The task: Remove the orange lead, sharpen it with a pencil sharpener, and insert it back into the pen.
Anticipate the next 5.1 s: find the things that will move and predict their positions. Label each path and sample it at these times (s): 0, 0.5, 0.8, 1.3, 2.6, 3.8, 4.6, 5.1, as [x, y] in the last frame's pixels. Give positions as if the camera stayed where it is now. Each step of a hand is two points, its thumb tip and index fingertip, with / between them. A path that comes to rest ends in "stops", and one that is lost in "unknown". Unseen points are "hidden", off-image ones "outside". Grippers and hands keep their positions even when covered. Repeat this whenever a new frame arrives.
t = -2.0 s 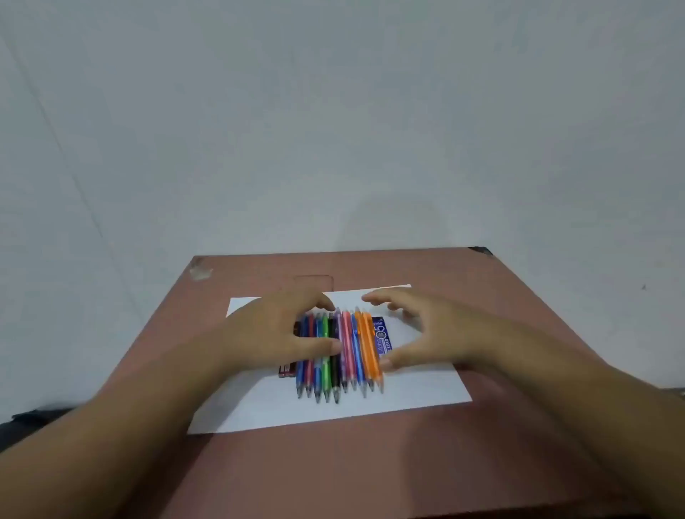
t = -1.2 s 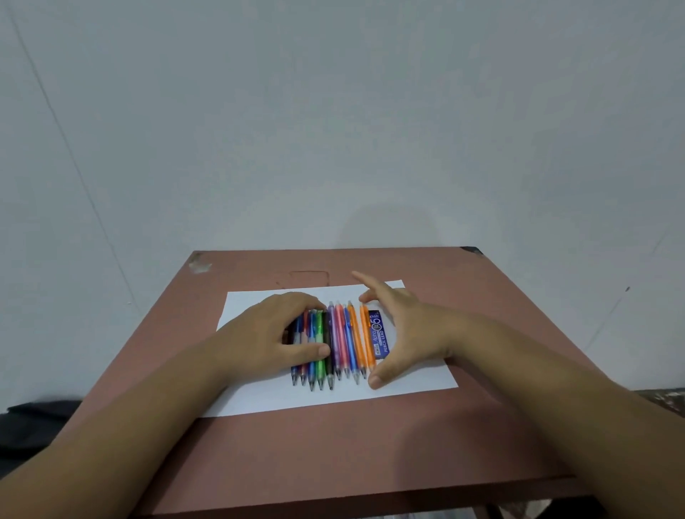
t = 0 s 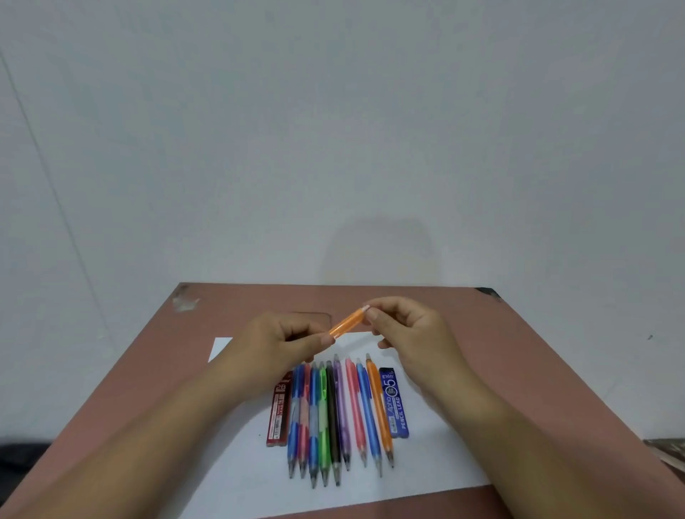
orange mechanical pencil: [334, 333] [319, 335] [319, 342] [326, 343] [339, 329] [355, 332] [362, 338] [362, 338]
blue pencil lead case: [394, 402] [394, 402] [394, 402] [394, 402] [394, 402] [394, 402] [393, 403] [370, 349]
tiny white pencil eraser: hidden [357, 315] [360, 326] [368, 331] [384, 354] stops
left hand: [333, 334]/[332, 348] [318, 339]/[324, 336] [319, 344]/[318, 346] [321, 349]/[322, 349] [322, 338]/[328, 316] [302, 347]/[310, 335] [302, 342]/[311, 334] [326, 321]/[329, 328]
right hand: [370, 310]/[364, 308] [392, 328]/[389, 337] [387, 337]/[386, 346] [373, 327]/[370, 323] [381, 318]/[373, 313] [393, 319]/[385, 327] [402, 437]/[383, 362] [369, 389]/[370, 310]

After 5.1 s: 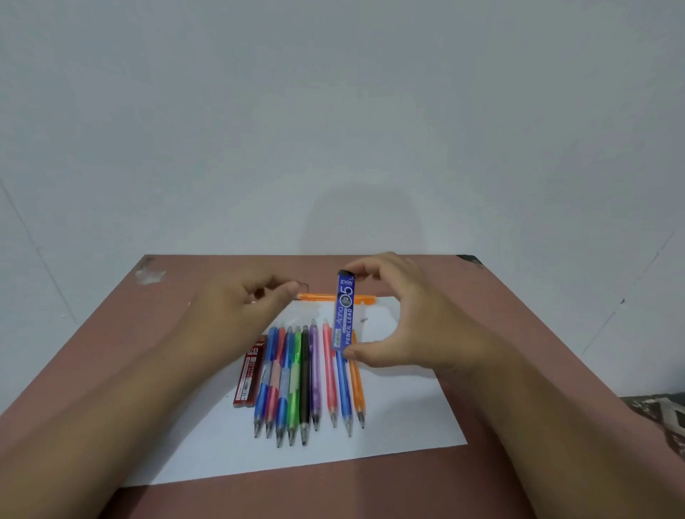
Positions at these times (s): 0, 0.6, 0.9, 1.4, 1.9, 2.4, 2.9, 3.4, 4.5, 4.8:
blue pencil lead case: [344, 310] [327, 295] [335, 301] [322, 313] [319, 315] [317, 310] [348, 286] [348, 279] stops
left hand: [298, 285]/[302, 293] [317, 284]/[323, 305] [324, 290]/[334, 309] [313, 277]/[317, 269] [302, 264]/[314, 281] [300, 260]/[313, 274] [305, 288]/[318, 290] [311, 293]/[322, 294] [294, 267]/[315, 293] [313, 293]/[320, 300]
right hand: [345, 354]/[346, 273] [337, 295]/[329, 261] [346, 285]/[319, 286] [331, 294]/[311, 297] [324, 306]/[307, 301] [318, 320]/[306, 293] [358, 289]/[331, 274] [370, 300]/[323, 249] [376, 290]/[339, 230] [369, 285]/[342, 226]

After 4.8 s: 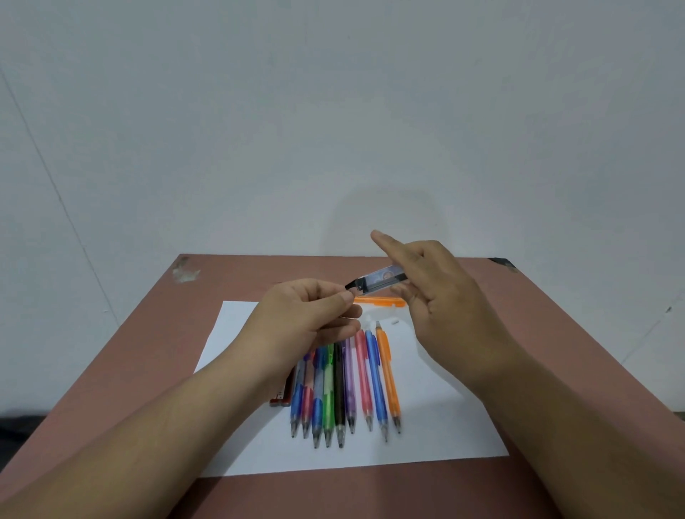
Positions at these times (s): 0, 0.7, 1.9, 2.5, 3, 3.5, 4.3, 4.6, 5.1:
blue pencil lead case: [384, 278] [385, 279] [383, 279] [388, 276] [394, 273] [395, 272] [401, 265] stops
thin pencil lead: hidden hidden hidden hidden hidden [353, 282] [340, 273] [326, 269] hidden
left hand: [349, 295]/[354, 302] [351, 288]/[355, 307] [349, 291]/[350, 304] [345, 290]/[352, 302] [339, 283]/[343, 301] [333, 281]/[337, 293] [310, 265]/[313, 277] [284, 256]/[293, 265] [339, 282]/[341, 292]
right hand: [403, 288]/[380, 228] [395, 284]/[379, 228] [396, 286]/[378, 232] [401, 284]/[384, 229] [405, 281]/[391, 225] [405, 279]/[394, 226] [410, 274]/[403, 226] [415, 272]/[405, 230] [411, 274]/[397, 244]

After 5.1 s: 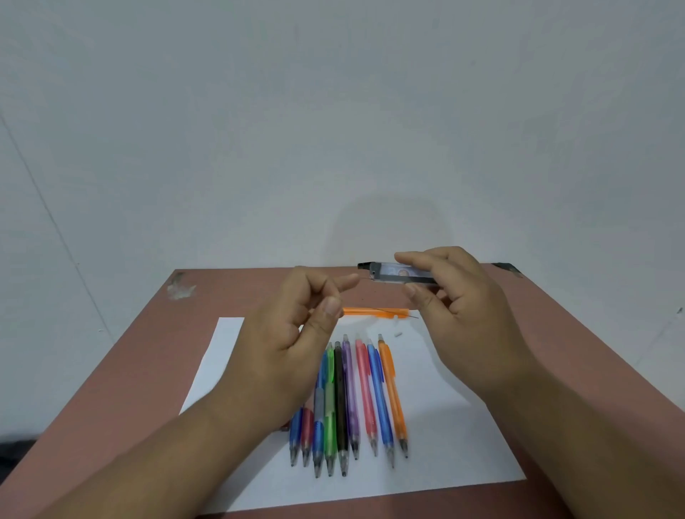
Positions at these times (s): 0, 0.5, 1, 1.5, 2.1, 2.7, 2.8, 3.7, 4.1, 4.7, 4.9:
orange mechanical pencil: [366, 311] [366, 311] [366, 311] [366, 311] [366, 311] [366, 311] [366, 311] [366, 311] [368, 313] [343, 284] [329, 276]
blue pencil lead case: [405, 274] [395, 288] [389, 300] [382, 319] [391, 322] [416, 385] stops
thin pencil lead: hidden hidden hidden [330, 267] [325, 267] [351, 296] [356, 300] [388, 296] [403, 283] [420, 273] [418, 271]
left hand: [336, 297]/[339, 307] [340, 293]/[341, 307] [319, 274]/[316, 287] [289, 271]/[294, 284] [285, 272]/[291, 284] [316, 289]/[319, 300] [321, 291]/[321, 303] [341, 290]/[341, 296] [360, 298]/[362, 288] [339, 289]/[345, 277] [327, 280]/[332, 267]
right hand: [412, 284]/[397, 254] [390, 297]/[382, 270] [381, 299]/[383, 259] [371, 312]/[381, 253] [380, 313]/[388, 280] [398, 381]/[395, 344] [391, 350]/[391, 319] [402, 303]/[395, 307] [412, 291]/[406, 290] [422, 276]/[418, 277] [418, 280]/[416, 276]

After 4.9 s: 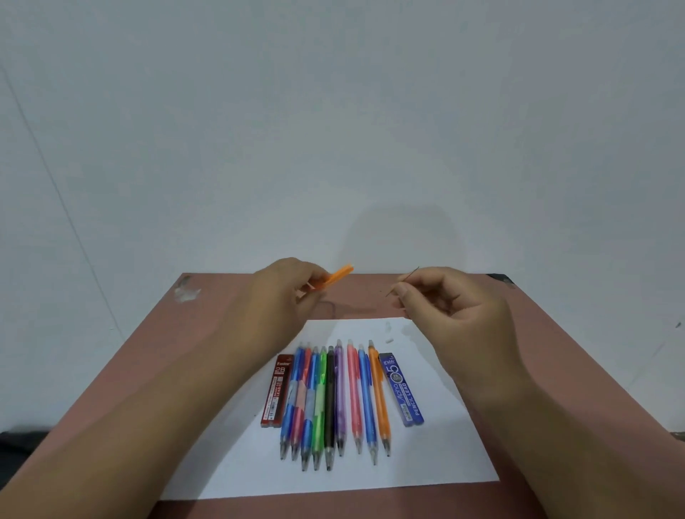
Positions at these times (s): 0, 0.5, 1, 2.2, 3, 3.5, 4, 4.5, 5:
orange mechanical pencil: [323, 284] [324, 303] [327, 307] [327, 312] [331, 317] [332, 313] [320, 304] [321, 305] [325, 309]
thin pencil lead: [402, 282] [351, 314] [351, 311] [351, 311] hidden hidden hidden hidden hidden
tiny white pencil eraser: [389, 340] [389, 340] [389, 340] [389, 340] [389, 340] [389, 340] [389, 340] [382, 324] [374, 305]
left hand: [322, 288]/[327, 275] [329, 304]/[331, 296] [339, 312]/[334, 306] [338, 317]/[342, 311] [340, 323]/[347, 309] [337, 318]/[344, 303] [330, 311]/[328, 295] [327, 314]/[328, 300] [327, 318]/[329, 305]
right hand: [403, 290]/[400, 286] [366, 324]/[362, 305] [370, 315]/[362, 296] [369, 313]/[357, 298] [363, 317]/[360, 297] [368, 306]/[364, 289] [411, 329]/[402, 331] [393, 330]/[394, 342] [385, 307]/[379, 317]

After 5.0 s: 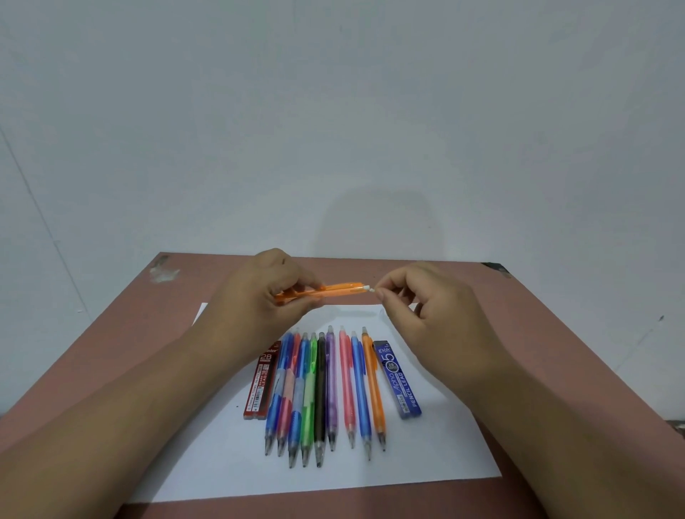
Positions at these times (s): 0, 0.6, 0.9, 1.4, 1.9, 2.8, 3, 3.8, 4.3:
orange mechanical pencil: [317, 292] [319, 296] [321, 299] [320, 296] [317, 291] [323, 294] [327, 293] [409, 256] [402, 271]
small clear pencil cap: [379, 314] hidden hidden hidden [373, 288] [372, 286] [376, 280] [455, 226] [448, 237]
left hand: [319, 302]/[321, 288] [318, 304]/[325, 288] [319, 305]/[328, 288] [319, 301]/[323, 283] [318, 299]/[320, 285] [324, 301]/[326, 289] [330, 302]/[330, 287] [285, 243]/[340, 285] [293, 243]/[335, 295]
right hand: [383, 292]/[377, 301] [378, 297]/[379, 306] [377, 297]/[374, 307] [386, 303]/[374, 303] [382, 286]/[377, 277] [382, 287]/[373, 279] [384, 282]/[373, 276] [453, 219]/[428, 236] [444, 230]/[426, 257]

